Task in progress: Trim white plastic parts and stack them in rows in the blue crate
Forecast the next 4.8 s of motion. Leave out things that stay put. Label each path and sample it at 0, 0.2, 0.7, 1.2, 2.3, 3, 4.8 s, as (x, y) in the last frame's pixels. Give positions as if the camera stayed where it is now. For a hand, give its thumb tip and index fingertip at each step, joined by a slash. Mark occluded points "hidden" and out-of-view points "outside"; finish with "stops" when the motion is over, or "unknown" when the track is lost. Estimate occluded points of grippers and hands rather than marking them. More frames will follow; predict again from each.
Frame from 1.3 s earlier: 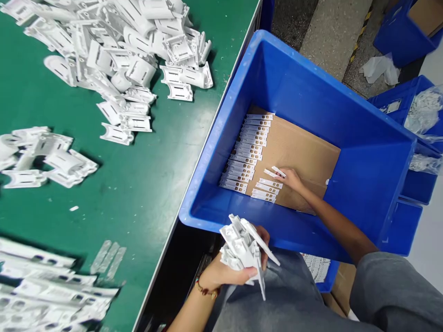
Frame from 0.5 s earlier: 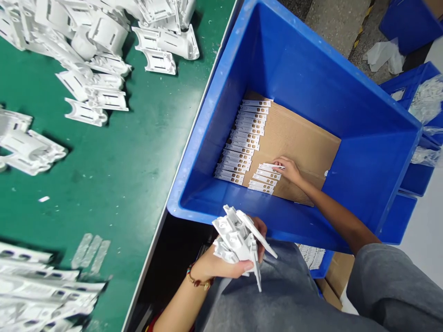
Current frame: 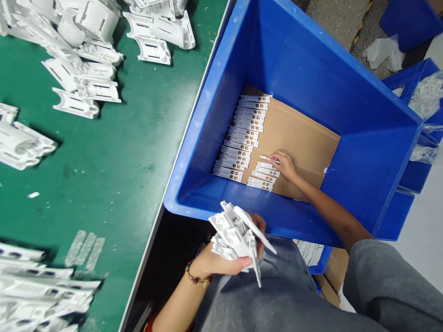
bunch of white plastic strips: (237, 236) (236, 236) (236, 234) (236, 235) (244, 243) (239, 241) (233, 248)
white slotted plastic strip: hidden hidden hidden hidden (278, 285) (274, 232) (277, 249)
left hand: (254, 267)/(257, 248) (255, 267)/(258, 249) (255, 268)/(256, 237) (254, 269)/(250, 238) (264, 267)/(259, 245) (261, 253)/(250, 233) (257, 257)/(245, 232)
right hand: (270, 160)/(269, 162) (271, 161)/(269, 161) (269, 168)/(269, 165) (268, 167)/(268, 165) (263, 274)/(270, 270) (266, 243)/(262, 236) (259, 267)/(259, 246)

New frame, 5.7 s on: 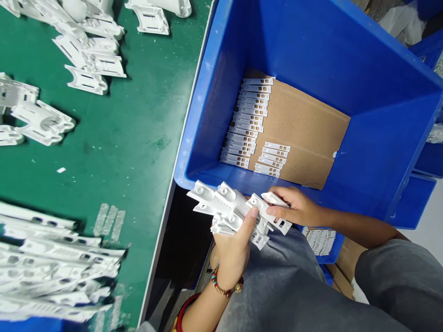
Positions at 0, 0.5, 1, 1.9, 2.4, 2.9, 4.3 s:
bunch of white plastic strips: (230, 212) (229, 221) (232, 220) (234, 218) (243, 215) (231, 210) (229, 209)
white slotted plastic strip: (276, 200) (280, 140) (277, 142) (277, 142) (277, 142) (277, 142) hidden
white slotted plastic strip: (270, 213) (284, 136) (281, 135) (277, 137) (279, 136) (279, 136) hidden
white slotted plastic strip: hidden hidden hidden (261, 219) (272, 217) (282, 127) (280, 133)
left hand: (254, 209)/(244, 202) (248, 220)/(240, 200) (246, 223)/(237, 199) (249, 218)/(242, 198) (262, 216)/(249, 200) (255, 211)/(245, 200) (254, 208)/(246, 201)
right hand: (263, 215)/(265, 212) (280, 138)/(279, 139) (278, 138)/(276, 136) (274, 141)/(273, 140) (264, 218)/(266, 209) (281, 126)/(280, 124) (278, 128)/(275, 125)

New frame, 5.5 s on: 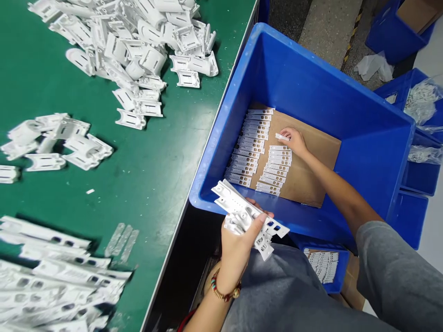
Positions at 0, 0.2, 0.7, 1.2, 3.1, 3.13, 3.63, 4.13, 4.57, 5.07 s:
white slotted plastic strip: hidden hidden (243, 191) (292, 122) (279, 140) (279, 140) (279, 140) hidden hidden hidden
white slotted plastic strip: hidden hidden hidden hidden hidden hidden (244, 188) (282, 120) (282, 129) (282, 131)
left hand: (265, 213)/(251, 204) (268, 212)/(253, 202) (272, 212)/(263, 211) (267, 210)/(258, 203) (268, 211)/(258, 200) (268, 211)/(258, 200) (271, 211)/(265, 205) (270, 212)/(263, 202) (269, 210)/(260, 196) (267, 207)/(256, 198)
right hand: (277, 138)/(281, 135) (272, 143)/(275, 141) (246, 189)/(249, 186) (288, 121)/(287, 121) unknown

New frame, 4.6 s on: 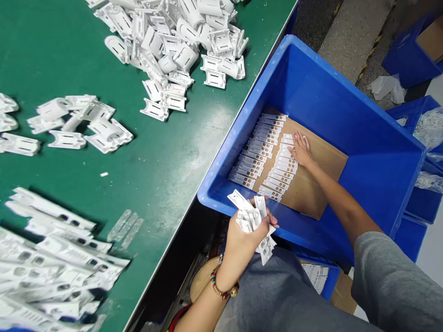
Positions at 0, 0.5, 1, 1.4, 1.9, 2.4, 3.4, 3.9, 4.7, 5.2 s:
white slotted plastic strip: (242, 202) (240, 201) (310, 135) (294, 132) (296, 133) (296, 133) hidden hidden hidden hidden
white slotted plastic strip: hidden hidden (253, 201) (252, 200) (291, 153) (295, 128) (299, 130) (294, 125) (297, 128) (297, 128)
left hand: (276, 218)/(268, 202) (274, 214)/(263, 203) (271, 216)/(265, 215) (270, 215)/(263, 216) (281, 217)/(269, 211) stops
right hand: (290, 147)/(292, 133) (279, 174)/(256, 161) (305, 126)/(298, 122) (291, 132)/(289, 127) (296, 148)/(282, 149) (299, 128)/(293, 126) (285, 143)/(296, 131) (296, 139)/(302, 130) (283, 150)/(289, 135) (293, 161)/(303, 150)

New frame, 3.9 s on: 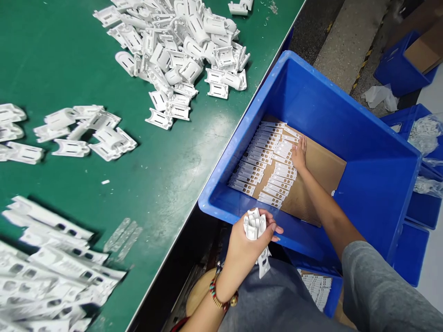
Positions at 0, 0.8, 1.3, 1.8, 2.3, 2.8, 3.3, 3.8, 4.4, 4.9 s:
bunch of white plastic strips: (256, 231) (256, 232) (256, 233) (256, 233) (256, 232) (256, 232) (257, 232) (255, 233) (288, 229) (279, 201)
white slotted plastic strip: hidden hidden hidden hidden hidden hidden hidden hidden (314, 201) (292, 207)
left hand: (281, 224)/(270, 220) (282, 225)/(271, 220) (282, 224)/(272, 221) (283, 224)/(271, 222) (282, 225)/(270, 222) (283, 224)/(271, 222) (283, 224)/(270, 221) (285, 237)/(269, 223) (307, 217)/(305, 214) (294, 193)/(286, 181)
right hand: (295, 146)/(300, 137) (282, 157)/(288, 142) (292, 167)/(302, 156) (284, 186)/(292, 172) (273, 201)/(275, 184) (273, 196)/(274, 180) (288, 158)/(299, 147) (297, 145)/(305, 137) (330, 194)/(321, 189) (291, 206)/(287, 205)

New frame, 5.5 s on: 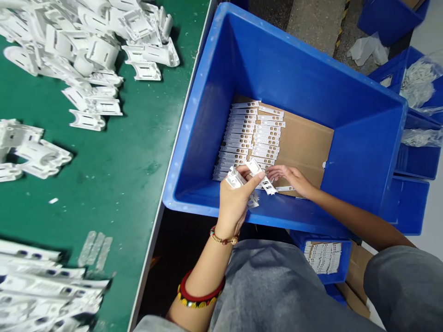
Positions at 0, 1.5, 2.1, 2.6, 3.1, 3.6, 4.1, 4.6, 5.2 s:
bunch of white plastic strips: (241, 183) (241, 184) (245, 183) (252, 185) (255, 185) (248, 180) (244, 180) stops
white slotted plastic strip: (261, 176) (282, 186) stops
white slotted plastic strip: hidden hidden (251, 183) (287, 174) (285, 180) stops
white slotted plastic strip: hidden hidden hidden (266, 191) (275, 190) (282, 197) (287, 173) (286, 176) (286, 177)
left hand: (268, 174)/(257, 169) (249, 182)/(249, 170) (254, 186)/(251, 169) (258, 166)/(252, 172) (261, 166)/(254, 180) (270, 174)/(256, 179) (250, 175)/(248, 172) stops
right hand: (277, 170)/(265, 176) (282, 193)/(284, 187) (259, 191)/(257, 189) (297, 172)/(295, 174) (292, 181)/(292, 181) (278, 191)/(269, 192) (293, 170)/(291, 172) (289, 174)/(289, 174) (285, 193)/(286, 188)

